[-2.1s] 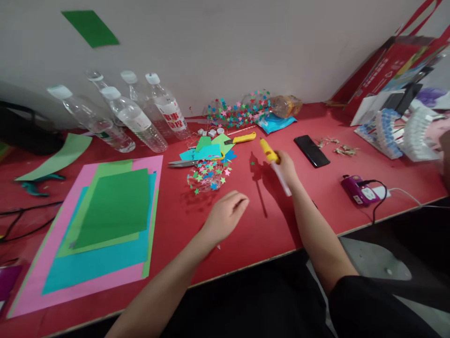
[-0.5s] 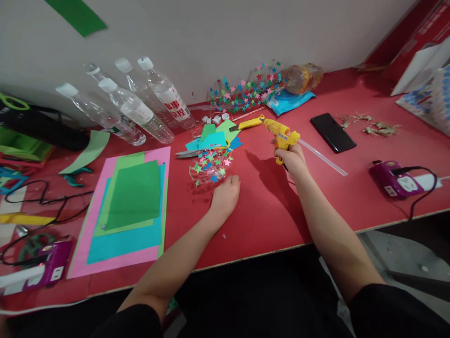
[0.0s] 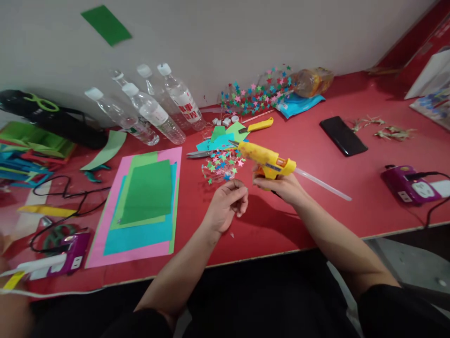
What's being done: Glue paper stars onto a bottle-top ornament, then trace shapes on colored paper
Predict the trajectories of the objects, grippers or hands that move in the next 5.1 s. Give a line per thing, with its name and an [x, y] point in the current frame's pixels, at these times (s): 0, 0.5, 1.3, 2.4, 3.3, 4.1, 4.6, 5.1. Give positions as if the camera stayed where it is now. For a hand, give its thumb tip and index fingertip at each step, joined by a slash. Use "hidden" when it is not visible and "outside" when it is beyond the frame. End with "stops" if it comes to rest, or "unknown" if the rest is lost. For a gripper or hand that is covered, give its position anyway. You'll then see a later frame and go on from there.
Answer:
yellow hot glue gun: [269, 161] [258, 171] [261, 194] [263, 187] [260, 193] [257, 194] [256, 195] [287, 157]
small green paper star: hidden [239, 189] [232, 195] [235, 202] [207, 188] [208, 189] [207, 187] [215, 190]
left hand: [247, 189]/[242, 193] [233, 188]/[234, 190] [225, 198]/[228, 206] [226, 202]/[226, 208] [197, 190]/[202, 196] [199, 192]/[202, 197] [198, 192]/[202, 197] [205, 192]/[209, 200]
right hand: [254, 180]/[254, 169] [239, 187]/[241, 180] [234, 194]/[233, 192] [231, 195]/[235, 194] [234, 204]/[237, 207] [231, 205]/[238, 208] [228, 204]/[235, 207] [260, 168]/[265, 168]

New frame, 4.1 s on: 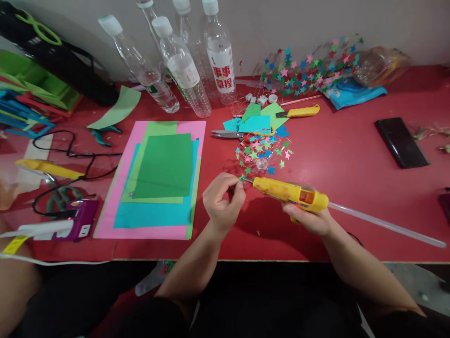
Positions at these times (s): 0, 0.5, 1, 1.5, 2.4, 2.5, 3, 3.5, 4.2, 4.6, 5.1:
yellow hot glue gun: [292, 193] [292, 193] [339, 158] [306, 172] [311, 166] stops
small green paper star: [242, 178] [242, 176] [251, 182] [269, 195] [262, 195] [261, 195] [265, 174] [265, 176] [266, 176] stops
left hand: [239, 182]/[244, 189] [238, 182]/[242, 189] [247, 184]/[250, 194] [265, 195]/[265, 203] [259, 194]/[255, 201] [258, 194]/[254, 201] [253, 180]/[256, 171] [256, 177]/[260, 167] [259, 186]/[269, 170] [259, 185]/[267, 173] [259, 184]/[267, 175]
right hand: [282, 207]/[286, 210] [280, 206]/[283, 209] [318, 167]/[320, 167] [317, 186]/[312, 178] [269, 196]/[266, 194] [267, 195]/[265, 195] [271, 176]/[270, 178] [271, 177]/[270, 180] [273, 176]/[272, 180] [276, 176]/[274, 179] [277, 177]/[274, 180]

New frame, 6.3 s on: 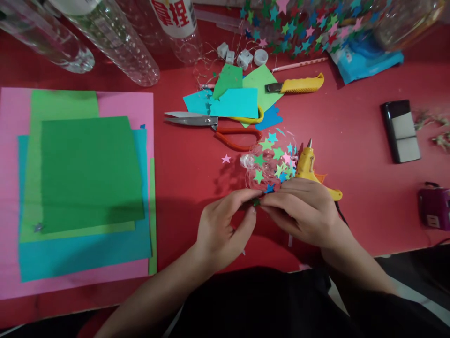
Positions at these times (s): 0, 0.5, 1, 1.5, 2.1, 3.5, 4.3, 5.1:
star-covered bottle-top ornament: [269, 163] [270, 160] [270, 160] [271, 160] [270, 163] [269, 179] [260, 174] [257, 174]
left hand: [250, 207]/[261, 193] [253, 206]/[262, 195] [251, 204]/[261, 197] [252, 203]/[261, 197] [252, 205]/[261, 197] [244, 187]/[240, 187] [243, 190]/[239, 187] [235, 186]/[232, 181]
right hand: [267, 203]/[264, 207] [268, 201]/[265, 204] [265, 200]/[261, 200] [269, 203]/[262, 199] [267, 203]/[260, 201] [303, 183]/[295, 181] [290, 183]/[286, 144] [285, 183]/[279, 148]

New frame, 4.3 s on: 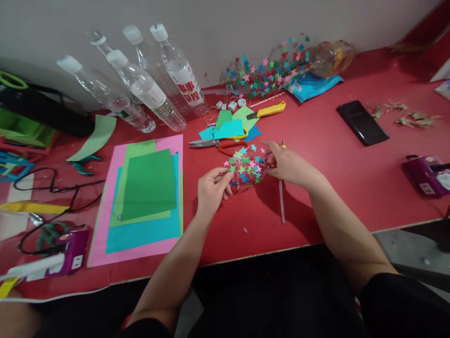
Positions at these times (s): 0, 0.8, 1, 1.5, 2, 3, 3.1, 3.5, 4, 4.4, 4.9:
star-covered bottle-top ornament: [247, 166] [246, 168] [243, 168] [244, 164] [241, 163] [239, 158] stops
left hand: [232, 173]/[231, 174] [227, 172]/[227, 172] [229, 175]/[228, 173] [230, 181]/[228, 181] [233, 179]/[232, 181] [229, 174]/[232, 185] [230, 175]/[233, 183] [234, 175]/[237, 186] [232, 174]/[239, 183] [234, 180]/[232, 167] [235, 176]/[236, 160]
right hand: [267, 168]/[259, 144] [266, 171]/[256, 148] [263, 167]/[253, 144] [255, 149]/[252, 130] [247, 141]/[249, 129] [255, 134]/[254, 122] [252, 142]/[247, 137] [239, 172]/[239, 172] [241, 168]/[242, 172] [246, 165]/[244, 169] [246, 166]/[243, 168]

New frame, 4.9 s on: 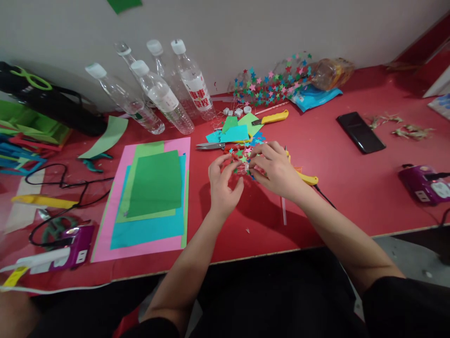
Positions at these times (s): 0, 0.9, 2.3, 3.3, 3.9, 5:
left hand: [241, 177]/[243, 162] [222, 158]/[224, 152] [226, 172]/[225, 171] [220, 171]/[219, 174] [214, 174]/[212, 177] [255, 191]/[254, 198]
right hand: [252, 168]/[249, 169] [260, 154]/[262, 142] [255, 138]/[256, 130] [255, 186]/[256, 189] [254, 191]/[254, 193] [257, 194]/[254, 196]

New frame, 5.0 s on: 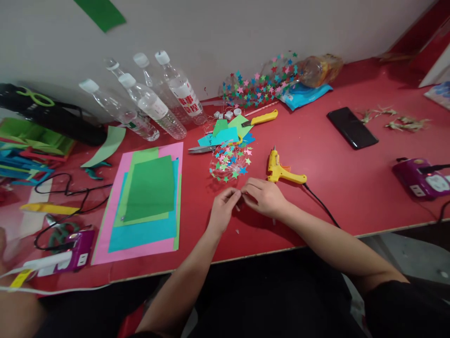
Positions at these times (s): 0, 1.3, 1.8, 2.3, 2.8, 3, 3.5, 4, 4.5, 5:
yellow hot glue gun: [279, 170] [278, 160] [265, 191] [263, 192] [264, 194] [265, 194] [265, 196] [276, 143] [262, 159] [245, 160]
small red paper star: [241, 192] [231, 196] [219, 184] [218, 185] [216, 186] [217, 186] [216, 185] [219, 191] [230, 196] [227, 201]
left hand: [241, 192]/[242, 199] [230, 193]/[231, 196] [215, 185]/[216, 189] unknown
right hand: [243, 194]/[242, 196] [282, 173]/[281, 165] [252, 206]/[248, 199] [249, 205]/[247, 200] [249, 207]/[247, 203] [249, 209]/[248, 203] [250, 208]/[251, 202] [281, 160]/[279, 152] [263, 166]/[257, 164] [228, 201]/[227, 202]

